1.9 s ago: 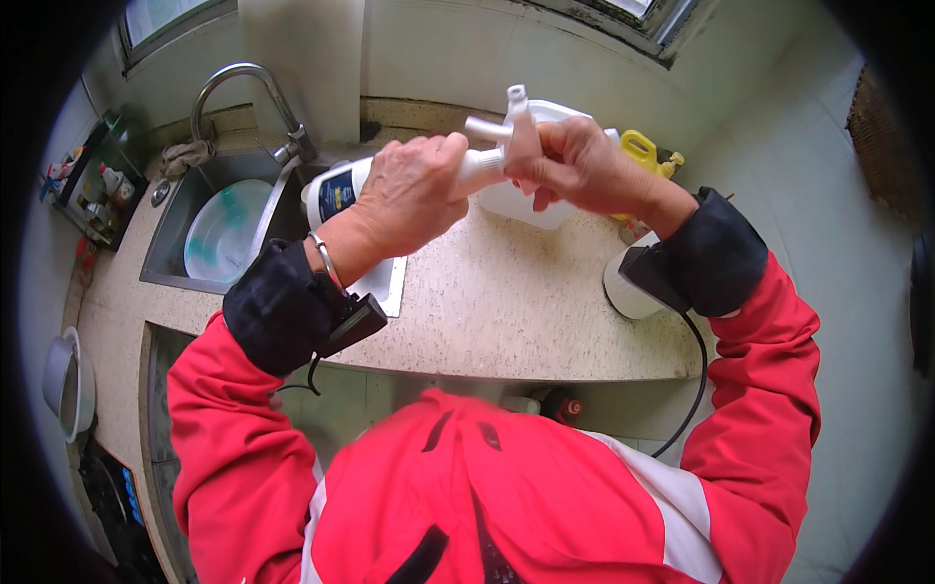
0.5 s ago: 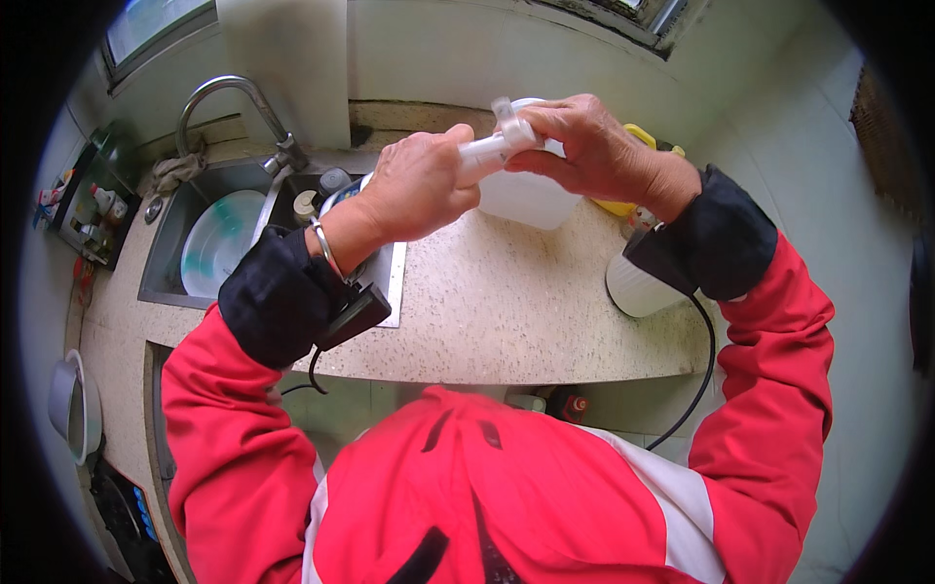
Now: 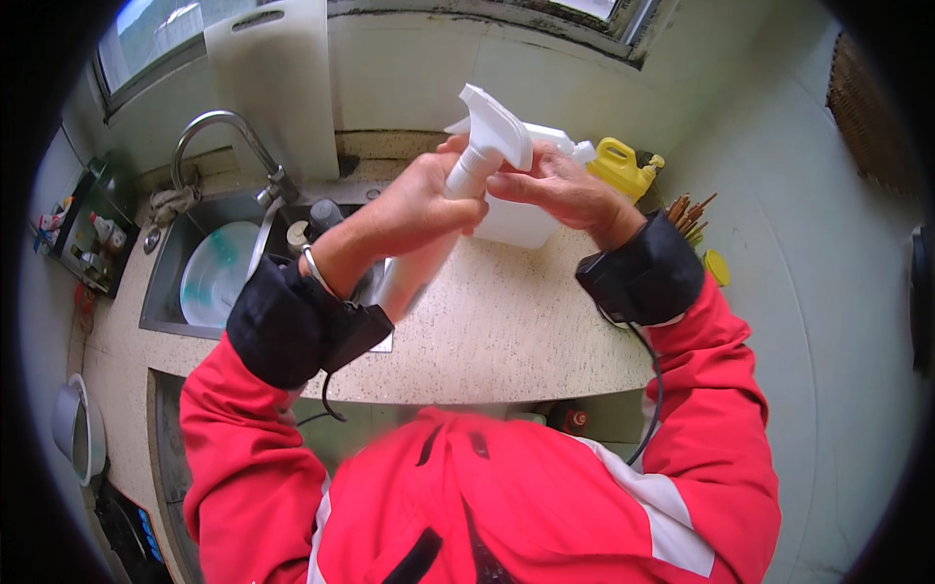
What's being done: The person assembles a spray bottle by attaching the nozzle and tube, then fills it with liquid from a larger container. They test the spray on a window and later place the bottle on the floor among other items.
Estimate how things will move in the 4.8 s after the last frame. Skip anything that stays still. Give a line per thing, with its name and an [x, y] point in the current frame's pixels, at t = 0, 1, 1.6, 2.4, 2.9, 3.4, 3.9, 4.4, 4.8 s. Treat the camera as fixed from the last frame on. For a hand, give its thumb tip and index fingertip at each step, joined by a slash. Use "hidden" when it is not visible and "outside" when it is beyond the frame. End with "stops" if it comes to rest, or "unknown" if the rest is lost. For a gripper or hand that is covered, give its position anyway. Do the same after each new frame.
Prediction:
white spray bottle body with dark label: [431, 241] [477, 211] [519, 25] outside outside outside outside [425, 144] [368, 234]
white trigger spray nozzle with tube: [495, 127] [527, 78] outside outside outside outside outside [379, 15] [309, 97]
left hand: [483, 207]/[488, 204] [522, 177]/[504, 147] outside outside outside outside outside [404, 66]/[415, 57] [392, 271]/[382, 222]
right hand: [493, 183]/[459, 150] [523, 108]/[513, 70] [543, 51]/[546, 24] [526, 30]/[555, 5] [504, 116]/[505, 91] [487, 132]/[484, 107] [502, 119]/[510, 90] [441, 190]/[455, 138] [409, 304]/[387, 239]

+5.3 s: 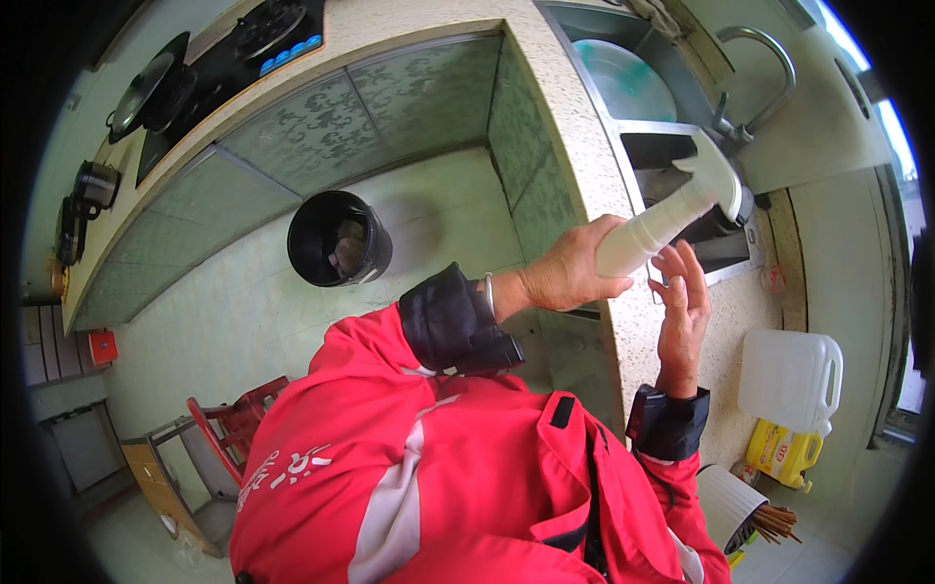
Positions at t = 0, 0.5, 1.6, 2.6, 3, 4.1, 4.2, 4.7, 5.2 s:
white spray bottle body with dark label: [628, 245] [433, 204] [464, 175] [532, 249] [650, 283] [742, 336] [739, 338] [754, 329] [746, 351]
white trigger spray nozzle with tube: [713, 175] [509, 162] [558, 184] [666, 194] [773, 270] [829, 337] [827, 342] [815, 357] [822, 357]
left hand: [629, 286]/[629, 236] [422, 225]/[423, 178] [447, 196]/[473, 148] [510, 287]/[555, 263] [635, 326]/[666, 255] [737, 353]/[755, 340] [734, 353]/[753, 347] [747, 352]/[771, 323] [737, 373]/[753, 354]
right hand: [673, 274]/[680, 242] [496, 176]/[494, 178] [554, 181]/[544, 188] [629, 193]/[601, 173] [746, 261]/[738, 236] [816, 330]/[808, 301] [815, 340]/[807, 308] [802, 337]/[804, 354] [809, 364]/[826, 364]

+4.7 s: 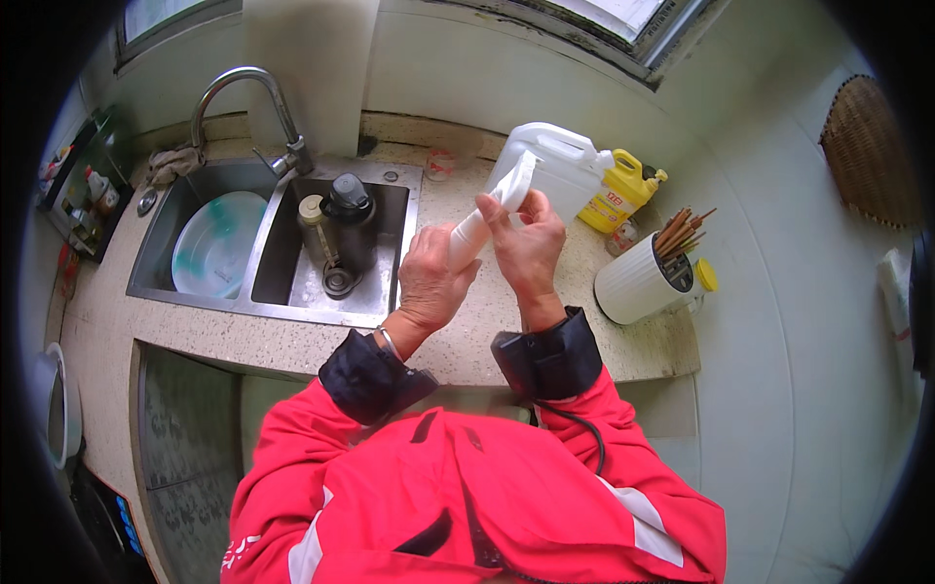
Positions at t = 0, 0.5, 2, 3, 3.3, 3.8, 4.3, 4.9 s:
white spray bottle body with dark label: [456, 251] [476, 265] [467, 261] [461, 267] [463, 268] [465, 267] [467, 268] [458, 271]
white trigger spray nozzle with tube: [513, 184] [515, 180] [602, 194] [672, 193] [680, 192] [698, 192] [718, 195] [746, 207]
left hand: [476, 264]/[457, 229] [492, 284]/[483, 253] [482, 280]/[476, 243] [478, 284]/[472, 247] stops
right hand: [482, 203]/[505, 195] [511, 206]/[526, 171] [588, 229]/[621, 178] [665, 224]/[665, 184] [674, 222]/[669, 187] [690, 223]/[685, 190] [706, 226]/[701, 195] [735, 237]/[726, 204]

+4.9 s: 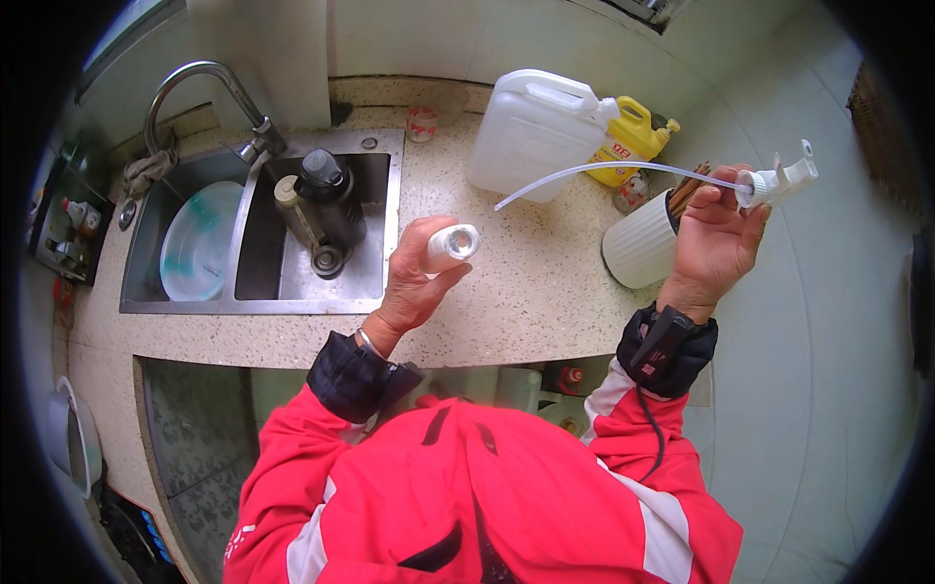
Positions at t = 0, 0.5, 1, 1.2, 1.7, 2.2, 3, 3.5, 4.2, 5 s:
white spray bottle body with dark label: [443, 251] [368, 246] [281, 248] [258, 276] [224, 409] [251, 515] [376, 583] [377, 582] [371, 579] outside
white trigger spray nozzle with tube: [780, 180] [765, 179] [718, 149] [705, 132] [621, 65] [455, 58] [147, 322] [131, 391] [133, 407] [146, 513]
left hand: [467, 268]/[456, 223] [402, 264]/[382, 219] [302, 269]/[287, 234] [281, 288]/[261, 248] [238, 406]/[214, 389] [257, 507]/[237, 505] [362, 574]/[366, 572] [372, 576]/[371, 576] [362, 573]/[368, 574] outside
right hand: [767, 215]/[756, 172] [754, 214]/[741, 176] [706, 177]/[695, 144] [696, 168]/[680, 134] [620, 108]/[593, 72] [462, 104]/[435, 76] [172, 351]/[161, 324] [157, 413]/[144, 390] [159, 428]/[146, 404] [167, 529]/[150, 507]

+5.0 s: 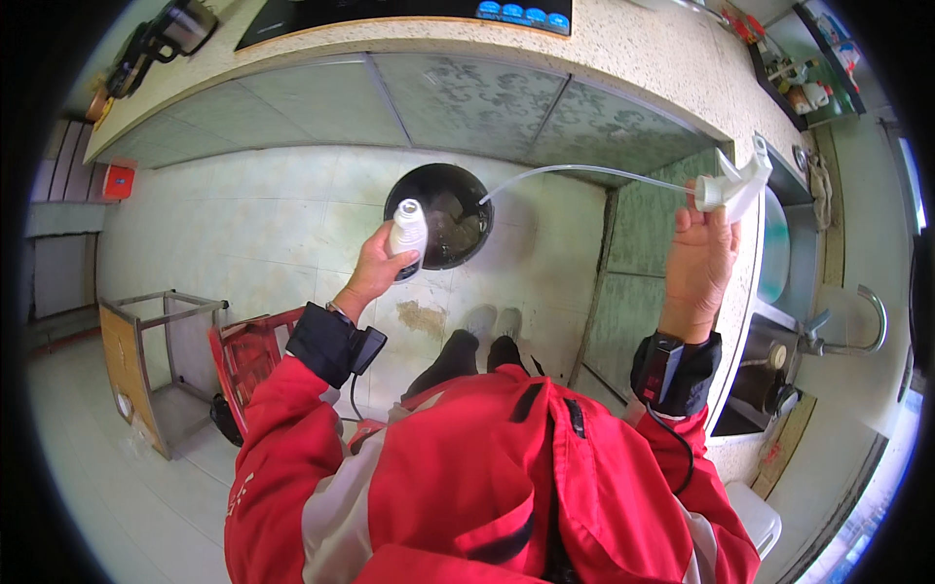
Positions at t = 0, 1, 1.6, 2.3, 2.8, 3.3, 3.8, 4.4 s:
white spray bottle body with dark label: [408, 238] [495, 241] [413, 182] [362, 154] [384, 145] [317, 121] [221, 105] [170, 104]
white trigger spray nozzle with tube: [738, 185] [593, 174] [448, 89] [356, 58] [407, 37] [299, 26] [201, 34] [143, 56]
left hand: [416, 255]/[411, 226] [508, 268]/[501, 224] [427, 207]/[411, 170] [372, 175]/[363, 140] [400, 155]/[392, 124] [321, 115]/[325, 89] [214, 98]/[239, 72] [159, 92]/[180, 77]
right hand: [721, 212]/[726, 180] [598, 210]/[607, 163] [450, 134]/[456, 93] [352, 99]/[372, 82] [381, 77]/[395, 66] [360, 58]/[355, 49] [202, 51]/[209, 49] [150, 58]/[152, 67]

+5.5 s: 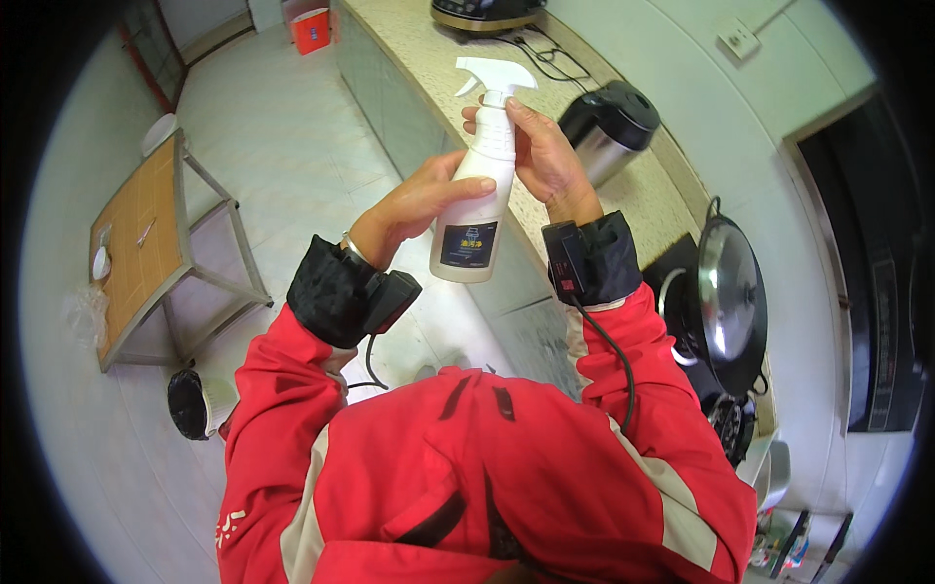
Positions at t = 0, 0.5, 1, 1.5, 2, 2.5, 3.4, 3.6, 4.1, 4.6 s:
white spray bottle body with dark label: [476, 201] [426, 123] [339, 88] [297, 50] [286, 23] [279, 14] outside outside outside [330, 2]
white trigger spray nozzle with tube: [497, 77] [424, 21] [330, 11] outside outside outside outside outside outside outside
left hand: [498, 188]/[501, 174] [438, 100]/[441, 103] [344, 66]/[353, 70] [299, 35]/[312, 39] [289, 12]/[298, 16] [286, 5]/[285, 8] outside outside outside [324, 9]/outside
right hand: [515, 104]/[483, 105] [438, 35]/[411, 43] [338, 17]/[326, 28] [297, 0]/[291, 9] outside outside outside outside outside outside

